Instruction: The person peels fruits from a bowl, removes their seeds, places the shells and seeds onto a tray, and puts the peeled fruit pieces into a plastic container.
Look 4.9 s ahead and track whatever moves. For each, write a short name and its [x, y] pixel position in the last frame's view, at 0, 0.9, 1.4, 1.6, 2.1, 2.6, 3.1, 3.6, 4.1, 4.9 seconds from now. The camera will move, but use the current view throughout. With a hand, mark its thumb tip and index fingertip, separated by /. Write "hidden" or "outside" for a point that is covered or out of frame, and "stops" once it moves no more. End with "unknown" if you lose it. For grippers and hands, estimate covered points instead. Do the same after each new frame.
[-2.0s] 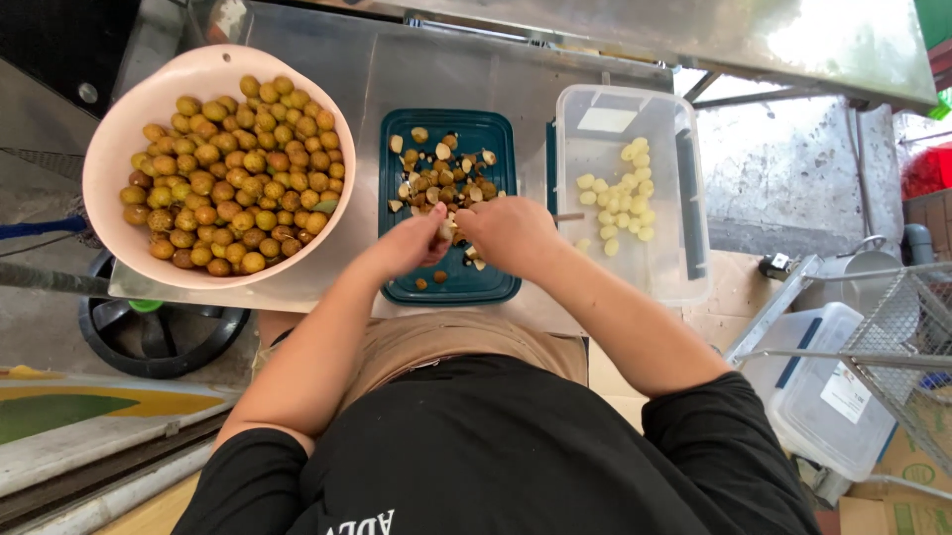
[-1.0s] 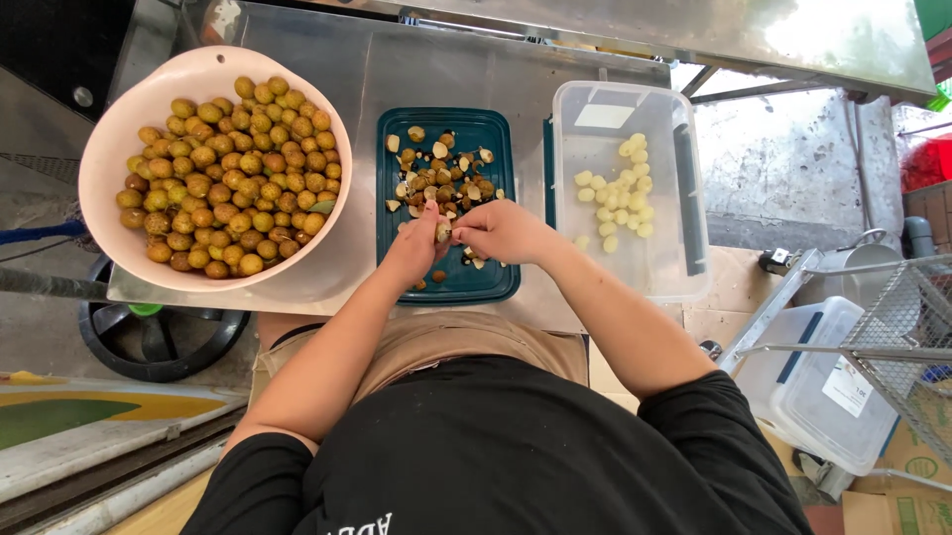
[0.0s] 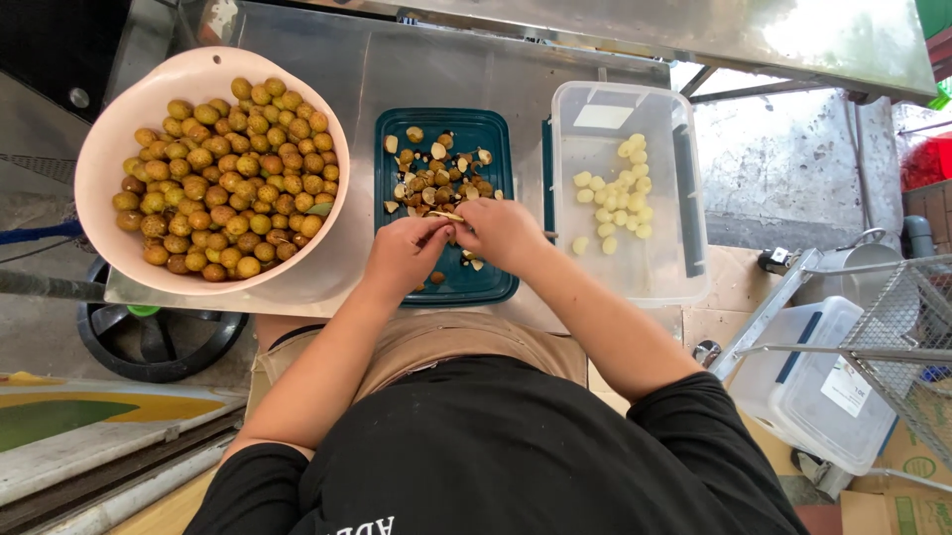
thin pitting knife: [494, 224] [493, 231] [490, 234] [489, 236] [486, 239] [536, 226] [507, 222] [494, 225] [469, 228] [503, 238]
longan fruit: [445, 226] [473, 222] [606, 171] hidden hidden hidden hidden hidden hidden hidden
longan fruit: hidden hidden hidden hidden [371, 192] [439, 214] [432, 211] [436, 208] [430, 201] [429, 235]
left hand: [453, 229]/[451, 217] [450, 227]/[456, 215] [365, 204]/[363, 194] [250, 196]/[251, 180] [367, 210]/[373, 178] [429, 214]/[443, 201] [423, 213]/[435, 198] [429, 218]/[435, 192] [427, 216]/[426, 187] [423, 206]/[436, 245]
right hand: [454, 228]/[461, 218] [461, 229]/[463, 215] [574, 186]/[590, 175] [616, 170]/[616, 166] [457, 246]/[435, 221] [474, 232]/[439, 198] [465, 220]/[430, 194] [477, 222]/[477, 198] [457, 222]/[449, 218] [445, 243]/[463, 241]

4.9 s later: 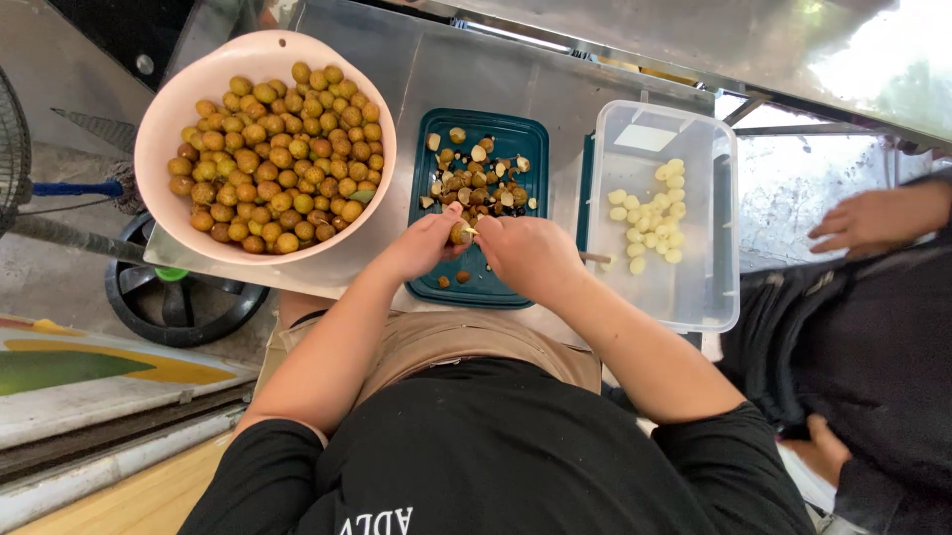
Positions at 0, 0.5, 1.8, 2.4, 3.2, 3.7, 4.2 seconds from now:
thin pitting knife: [538, 244] [528, 238] [523, 239] [513, 243] [519, 233] [507, 232] [462, 222]
longan fruit: [461, 232] [457, 230] [477, 228] [464, 232] [450, 236] [458, 222] [415, 199]
left hand: [459, 204]/[467, 243] [449, 209]/[465, 230] [474, 220]/[466, 235] [446, 214]/[465, 237] [444, 241]/[450, 221] [448, 225]/[454, 209] [400, 205]/[407, 190]
right hand: [480, 242]/[498, 242] [472, 240]/[484, 239] [492, 233]/[496, 236] [475, 236]/[479, 253] [486, 238]/[488, 225] [466, 225]/[470, 219] [442, 210]/[443, 211]

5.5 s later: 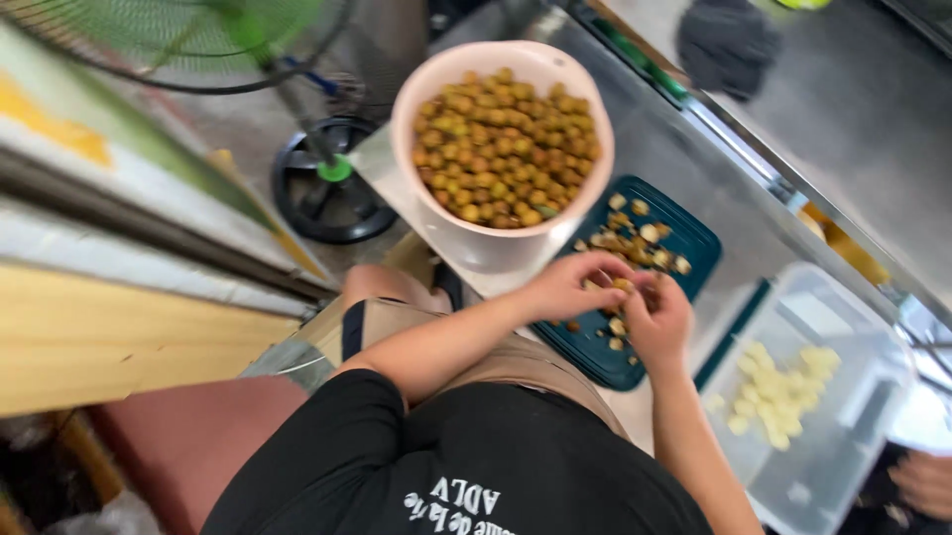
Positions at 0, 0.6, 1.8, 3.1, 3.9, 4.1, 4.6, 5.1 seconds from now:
thin pitting knife: [654, 302] [664, 304] [699, 318] [619, 269] [619, 258] [627, 275] [676, 339] [660, 315]
longan fruit: hidden hidden hidden [527, 212] [548, 206] [565, 211] [615, 252] [630, 262]
left hand: [618, 299]/[625, 276] [619, 315]/[625, 290] [512, 157]/[516, 147] [514, 220]/[533, 192] [535, 202]/[548, 195] [559, 205]/[570, 202] [600, 248]/[617, 234] [616, 268]/[630, 249]
right hand: [631, 289]/[632, 283] [638, 301]/[636, 289] [686, 317]/[673, 307] [560, 248]/[546, 196] [575, 238]/[560, 200] [588, 239]/[579, 203] [638, 290]/[651, 275] [637, 279]/[642, 269]

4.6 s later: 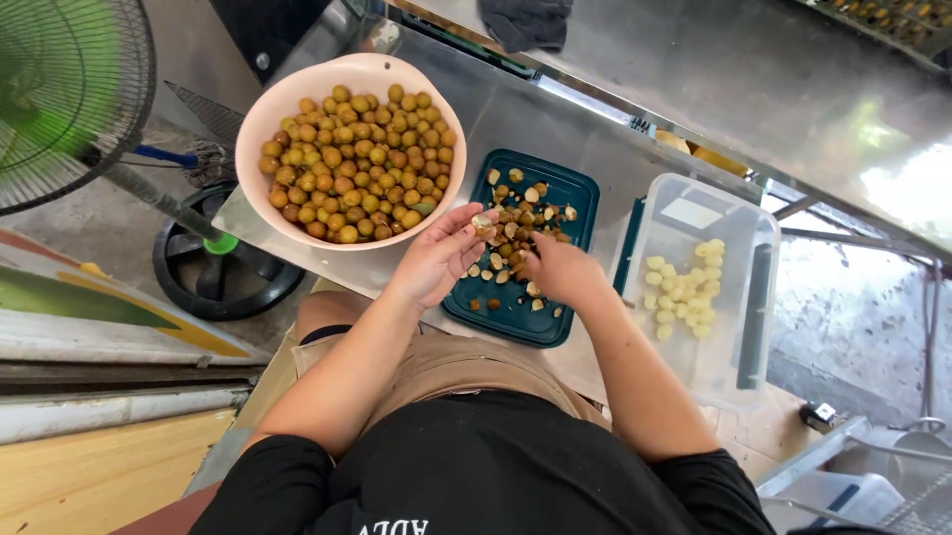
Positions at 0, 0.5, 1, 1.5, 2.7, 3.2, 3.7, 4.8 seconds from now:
thin pitting knife: [573, 278] [541, 265] [549, 257] [556, 260] [564, 268] [597, 283] [596, 285] [574, 291]
longan fruit: [483, 226] [497, 230] [488, 226] [508, 236] [534, 236] [527, 252] [536, 249] [527, 259]
left hand: [467, 229]/[478, 210] [489, 241]/[494, 218] [470, 224]/[492, 221] [497, 237]/[509, 224] [532, 241]/[533, 224] [535, 227]/[523, 268] [533, 230]/[533, 245] [520, 240]/[514, 276]
right hand: [523, 250]/[531, 231] [508, 243]/[509, 232] [527, 241]/[524, 238] [534, 241]/[529, 235] [551, 256]/[553, 246] [551, 264]/[554, 262] [556, 266]/[554, 259] [548, 270]/[543, 277]

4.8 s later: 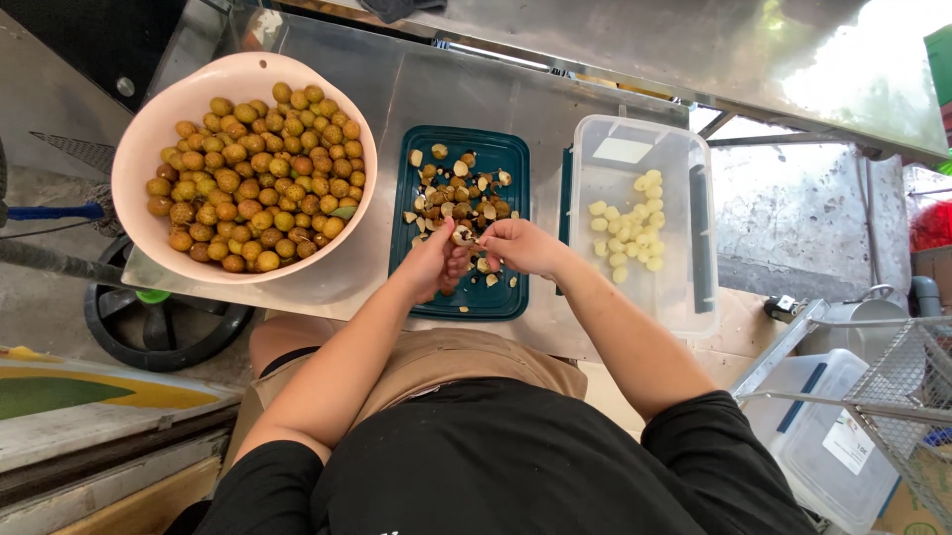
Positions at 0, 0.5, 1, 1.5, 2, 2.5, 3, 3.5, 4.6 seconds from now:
thin pitting knife: [515, 256] [510, 243] [518, 233] [519, 237] [495, 223] [499, 222] [499, 214] [487, 240] [511, 242]
longan fruit: [461, 235] [455, 228] [451, 229] [447, 221] [440, 215] [445, 219] [458, 209] [453, 222] [660, 296]
left hand: [450, 217]/[452, 254] [446, 225]/[460, 226] [452, 228]/[449, 233] [446, 227]/[445, 228] [446, 228]/[446, 208] [444, 218]/[450, 206] [441, 204]/[450, 194] [454, 217]/[458, 217] [267, 164]/[267, 152]
right hand: [484, 241]/[481, 249] [476, 232]/[465, 213] [475, 235]/[467, 222] [489, 246]/[484, 244] [457, 222]/[457, 216] [459, 218]/[461, 214] [474, 208]/[476, 209] [461, 235]/[459, 211] [453, 243]/[465, 241]

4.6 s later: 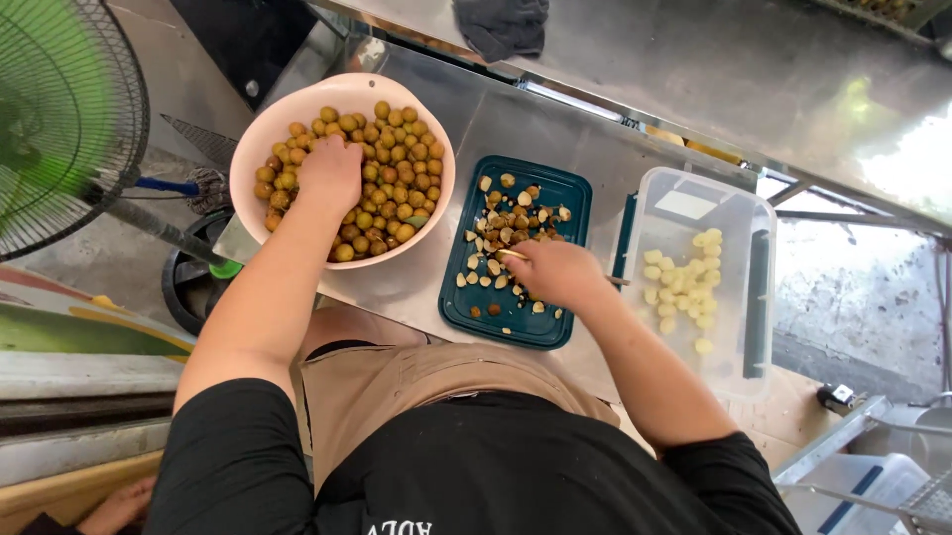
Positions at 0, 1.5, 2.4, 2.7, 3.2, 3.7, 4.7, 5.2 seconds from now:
thin pitting knife: [564, 267] [576, 242] [554, 254] [555, 240] [576, 258] [579, 252] [574, 253] [560, 266]
longan fruit: hidden [519, 205] [505, 210] [513, 197] [513, 221] [518, 229] [506, 239] [510, 251]
left hand: [352, 164]/[353, 154] [513, 201]/[530, 201] [498, 216]/[502, 195] [506, 205]/[510, 182] [508, 221]/[516, 215] [506, 218]/[511, 222] [505, 216]/[500, 248] [504, 228]/[510, 259]
right hand: [508, 259]/[519, 260] [536, 223]/[524, 194] [539, 238]/[538, 235] [540, 224]/[536, 215] [534, 239]/[533, 225] [534, 237]/[537, 237] [530, 251]/[523, 238] [521, 257]/[515, 274]

